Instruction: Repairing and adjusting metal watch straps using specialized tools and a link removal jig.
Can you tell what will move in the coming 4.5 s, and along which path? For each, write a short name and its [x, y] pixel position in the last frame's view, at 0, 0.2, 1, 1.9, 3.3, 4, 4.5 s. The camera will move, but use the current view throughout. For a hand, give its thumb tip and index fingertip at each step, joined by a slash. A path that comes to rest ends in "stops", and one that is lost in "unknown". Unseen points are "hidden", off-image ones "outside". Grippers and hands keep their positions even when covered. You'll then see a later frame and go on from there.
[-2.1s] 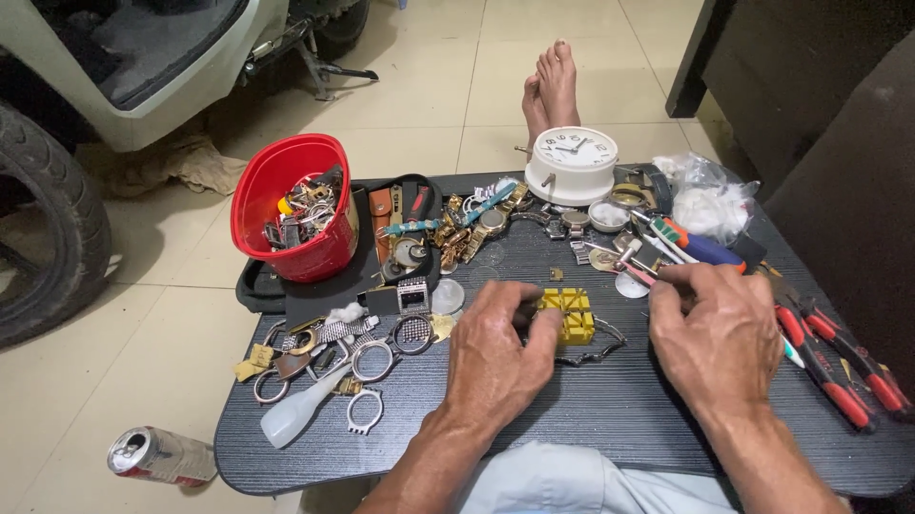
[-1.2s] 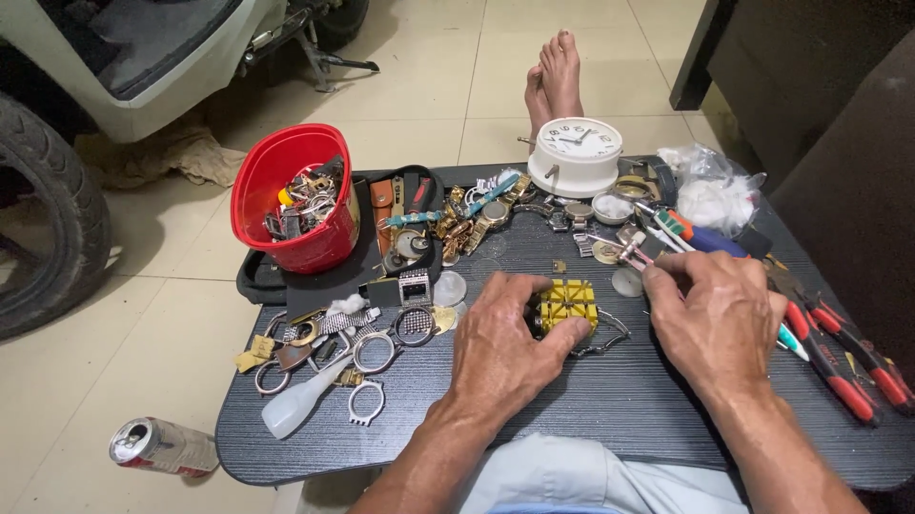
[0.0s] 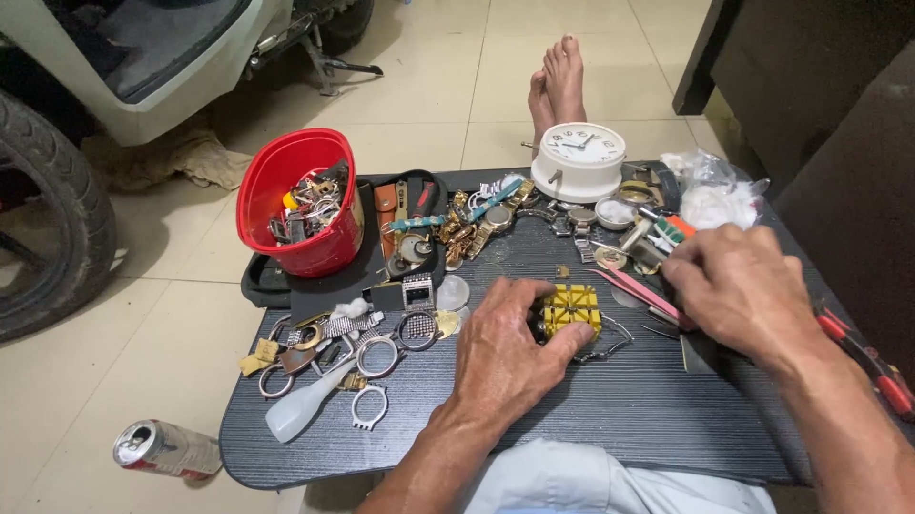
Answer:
dark metal link watch strap: [606, 351] [606, 351] [607, 351] [583, 359] [566, 356] stops
small watchmaker's hammer: [661, 248] [716, 209] [669, 294] [622, 250] [618, 294] [610, 300] [609, 299]
thin metal pin punch: hidden hidden hidden [560, 281] [513, 275] [508, 279] hidden
pink tweezers: [639, 293] [646, 298] [629, 284] [605, 256] [642, 275] stops
left hand: [581, 328]/[551, 294] [581, 329]/[553, 294] [582, 330]/[552, 296] [567, 298]/[564, 288] [521, 287]/[526, 278] [513, 290]/[520, 283] [505, 305]/[516, 291]
right hand: [667, 261]/[677, 278] [727, 233]/[733, 232] [665, 318]/[684, 319] [581, 285]/[578, 292] [589, 302]/[598, 303] [574, 311]/[591, 301] [581, 307]/[594, 301]

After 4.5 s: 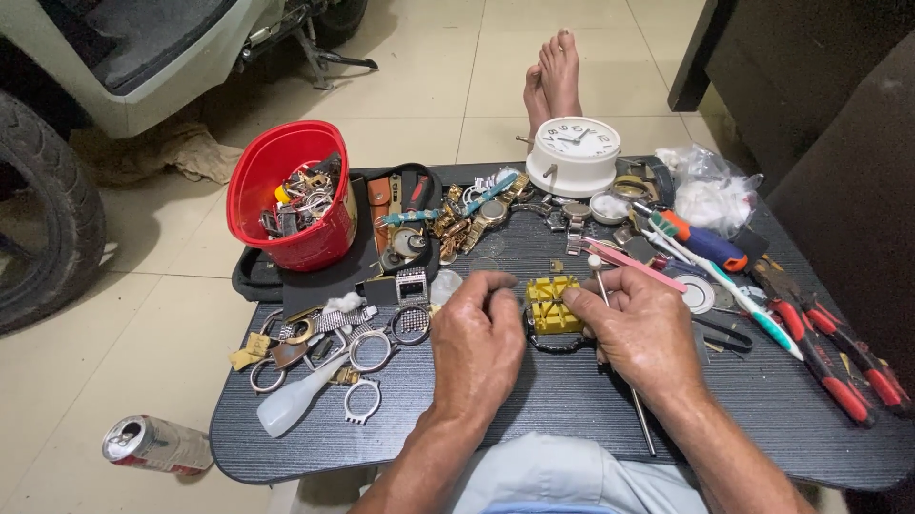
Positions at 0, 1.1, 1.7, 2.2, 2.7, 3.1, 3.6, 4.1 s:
left hand: [499, 297]/[511, 283] [503, 283]/[503, 255] [526, 280]/[526, 275] [518, 279]/[522, 276] [517, 279]/[523, 277] [522, 279]/[526, 275] [522, 281]/[526, 276] [532, 280]/[536, 269]

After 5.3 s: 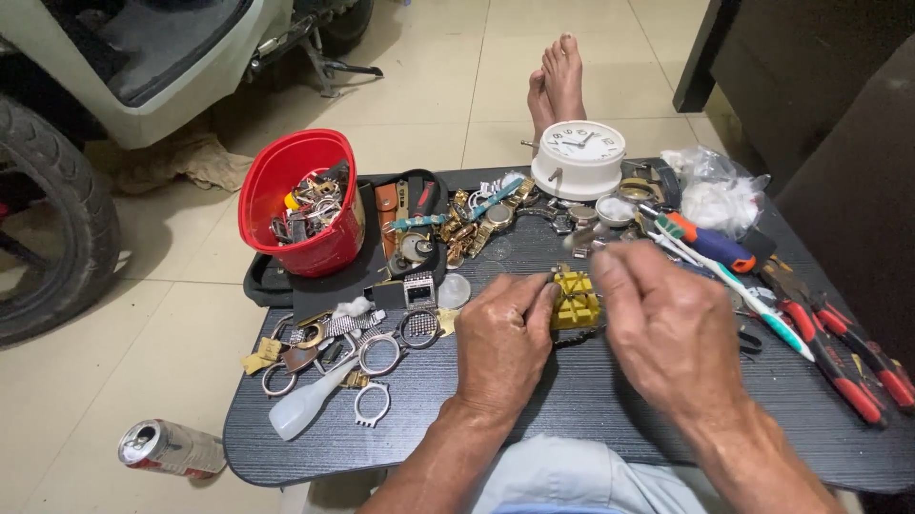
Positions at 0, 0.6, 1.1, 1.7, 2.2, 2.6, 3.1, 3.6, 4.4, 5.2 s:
small watchmaker's hammer: [592, 246] [571, 253] [565, 262] [581, 240] [633, 262] [621, 263] [577, 267] [586, 271] [588, 262] [592, 263]
thin metal pin punch: [552, 277] [545, 275] [546, 276] [548, 277] [520, 273] [524, 274] [545, 276] stops
left hand: [549, 295]/[552, 278] [543, 292]/[548, 275] [544, 294]/[548, 280] [545, 296]/[547, 279] [529, 292]/[531, 285] [528, 292]/[534, 287] [541, 296]/[546, 280] [541, 297]/[546, 281] [540, 297]/[544, 283] [536, 302]/[540, 283]
right hand: [602, 262]/[594, 267] [584, 271]/[584, 308] [581, 280]/[574, 294] [597, 259]/[589, 289] [627, 289]/[616, 270] [617, 294]/[610, 267] [601, 305]/[595, 301] [610, 303]/[605, 297] [613, 303]/[606, 288] [616, 310]/[609, 297]

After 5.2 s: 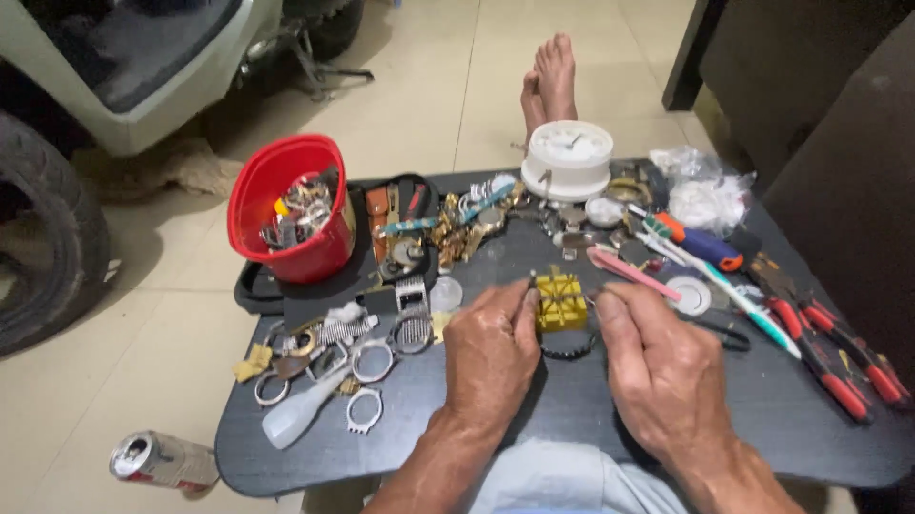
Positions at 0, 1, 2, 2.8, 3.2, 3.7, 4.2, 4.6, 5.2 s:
yellow slotted jig block: [560, 303] hidden [537, 295] [562, 298] stops
small watchmaker's hammer: [583, 264] [555, 265] [561, 270] [582, 272] [580, 268] [599, 267] [607, 281] [575, 273] [580, 273]
right hand: [607, 311]/[600, 298] [542, 295]/[540, 278] [545, 290]/[542, 286] [599, 293]/[578, 305] [597, 301]/[597, 286] [612, 299]/[610, 297] [595, 309]/[599, 303] [597, 301]/[595, 286] [602, 304]/[602, 284]

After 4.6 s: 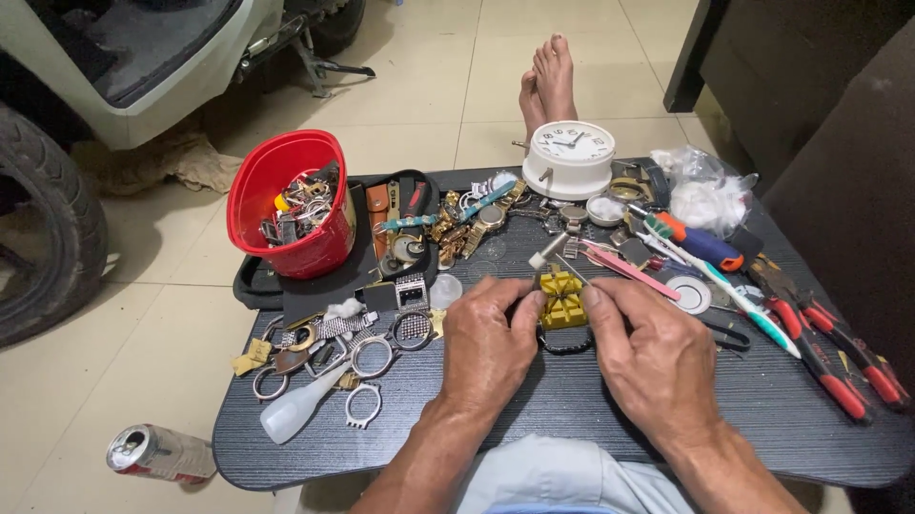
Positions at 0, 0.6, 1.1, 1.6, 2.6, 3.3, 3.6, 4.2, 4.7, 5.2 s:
dark metal link watch strap: [566, 348] [569, 349] [561, 346] [564, 341] [576, 348] [577, 358] [571, 362] [545, 357] stops
small watchmaker's hammer: [573, 271] [578, 271] [578, 277] [586, 280] [590, 254] [582, 267] [576, 274] [579, 268] [565, 285] [574, 287]
thin metal pin punch: [536, 280] [535, 279] [528, 283] [527, 284] [532, 284] hidden hidden [535, 264] [515, 261] [519, 264]
left hand: [536, 300]/[536, 292] [534, 302]/[534, 292] [526, 304]/[528, 296] [522, 305]/[524, 299] [528, 305]/[530, 293] [531, 300]/[535, 295] [524, 296]/[532, 296] [534, 280]/[540, 272] [529, 283]/[533, 277] [534, 286]/[533, 281]
right hand: [595, 299]/[593, 284] [600, 302]/[600, 282] [574, 295]/[594, 289] [582, 299]/[596, 292] [607, 281]/[604, 270] [598, 292]/[600, 296] [596, 295]/[599, 308] [604, 294]/[598, 314] [541, 329]/[543, 323] [542, 332]/[543, 330]

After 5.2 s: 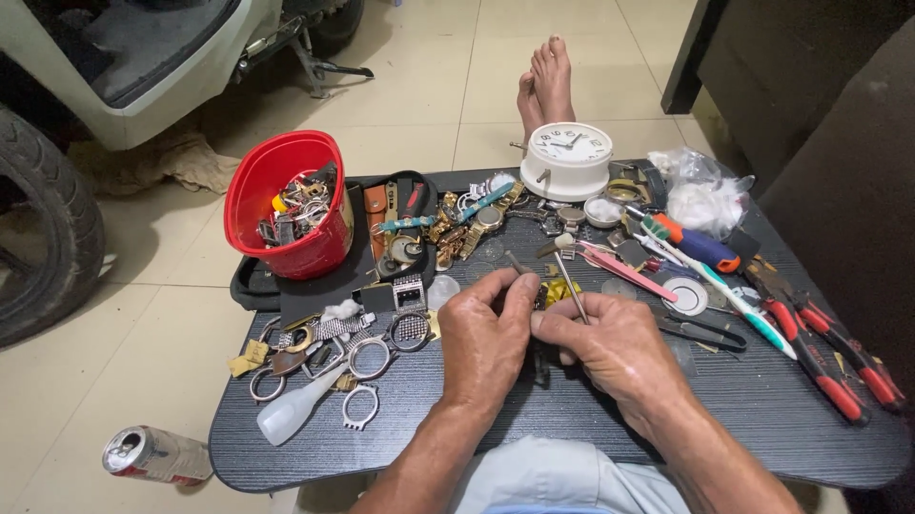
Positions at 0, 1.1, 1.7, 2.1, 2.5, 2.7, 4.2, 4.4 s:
dark metal link watch strap: [540, 363] [559, 353] [570, 353] [572, 344] [567, 337] [565, 339] [552, 359] [557, 356]
small watchmaker's hammer: [570, 287] [599, 270] [603, 268] [605, 267] [588, 263] [585, 265] [583, 271] [595, 268]
thin metal pin punch: [516, 264] [530, 269] [529, 278] hidden hidden hidden [516, 292] [520, 289]
left hand: [531, 286]/[530, 281] [530, 280]/[536, 276] [531, 292]/[537, 295] [539, 305]/[539, 303] [540, 300]/[538, 299] [536, 293]/[531, 293] [523, 315]/[520, 310] [525, 313]/[520, 308]
right hand: [538, 332]/[540, 330] [578, 306]/[580, 292] [577, 296]/[585, 297] [580, 292]/[585, 289] [582, 283]/[589, 292] [579, 291]/[588, 299] stops

